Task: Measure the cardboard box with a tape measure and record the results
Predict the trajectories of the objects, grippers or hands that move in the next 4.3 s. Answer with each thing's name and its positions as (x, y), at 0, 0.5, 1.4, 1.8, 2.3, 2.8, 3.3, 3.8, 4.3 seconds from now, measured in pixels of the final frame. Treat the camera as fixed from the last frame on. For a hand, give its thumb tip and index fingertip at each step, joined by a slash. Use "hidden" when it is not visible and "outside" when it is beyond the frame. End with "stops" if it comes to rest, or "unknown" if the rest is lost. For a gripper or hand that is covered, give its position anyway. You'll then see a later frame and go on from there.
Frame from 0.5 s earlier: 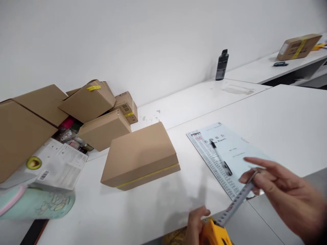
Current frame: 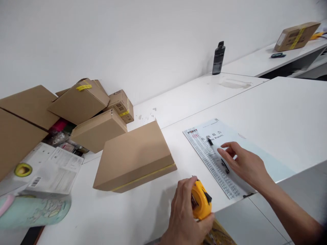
yellow tape measure: (201, 200) (184, 166) stops
black and clear pen: (218, 154) (240, 142) (238, 142) (235, 140) stops
left hand: (201, 215)/(195, 178) (191, 171)/(192, 154) (238, 190)/(219, 161) (238, 189)/(219, 161) stops
right hand: (217, 151)/(220, 151) (233, 133)/(223, 132) (210, 143)/(215, 148) (211, 146)/(219, 150) stops

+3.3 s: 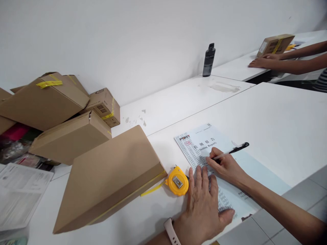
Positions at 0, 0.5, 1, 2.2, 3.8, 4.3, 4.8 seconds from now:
yellow tape measure: (178, 182) (178, 182) (178, 182) (178, 182) (179, 182) outside hidden
black and clear pen: (228, 153) (228, 152) (228, 151) (229, 152) (206, 168) stops
left hand: (236, 210)/(214, 175) (237, 211)/(214, 175) (236, 211)/(214, 175) (237, 212)/(214, 175) (185, 187)/(179, 167) outside/(177, 203) unknown
right hand: (206, 158)/(213, 163) (206, 158)/(214, 162) (206, 158)/(215, 162) (206, 157)/(216, 162) (221, 145)/(210, 140) unknown

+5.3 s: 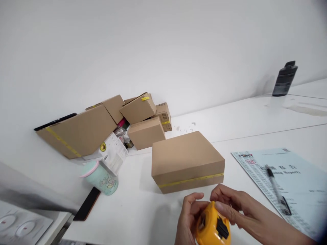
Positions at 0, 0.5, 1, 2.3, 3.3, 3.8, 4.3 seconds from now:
yellow tape measure: (213, 227) (161, 191) (132, 159) (137, 164) (224, 209) (226, 213) hidden
left hand: outside/(201, 196) (157, 191)/(158, 171) (132, 149)/(136, 151) (137, 164)/(143, 154) (224, 205)/(222, 197) unknown
right hand: (211, 203)/(219, 215) (244, 145)/(249, 159) (217, 133)/(224, 144) (202, 131)/(208, 139) (181, 134)/(188, 137) (181, 134)/(190, 137) (216, 136)/(208, 140)

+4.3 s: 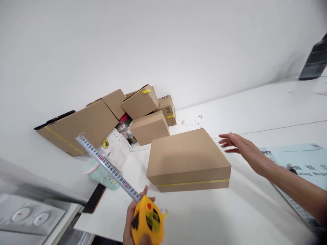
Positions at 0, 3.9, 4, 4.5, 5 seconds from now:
yellow tape measure: hidden outside (230, 237) (209, 211) (209, 211)
black and clear pen: (293, 171) (293, 171) (293, 171) outside outside
right hand: (227, 132)/(217, 136) (320, 194)/outside (302, 180)/(314, 185) outside (319, 177)/(318, 185)

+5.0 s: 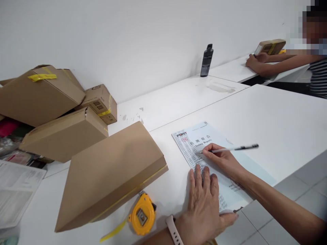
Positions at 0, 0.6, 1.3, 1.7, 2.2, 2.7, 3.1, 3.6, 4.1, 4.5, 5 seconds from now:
left hand: (241, 216)/(214, 174) (239, 210)/(213, 174) (236, 208)/(213, 173) stops
right hand: (203, 151)/(204, 155) (201, 154)/(210, 161) (200, 156)/(208, 161) (201, 155)/(209, 161) (202, 156)/(209, 162) stops

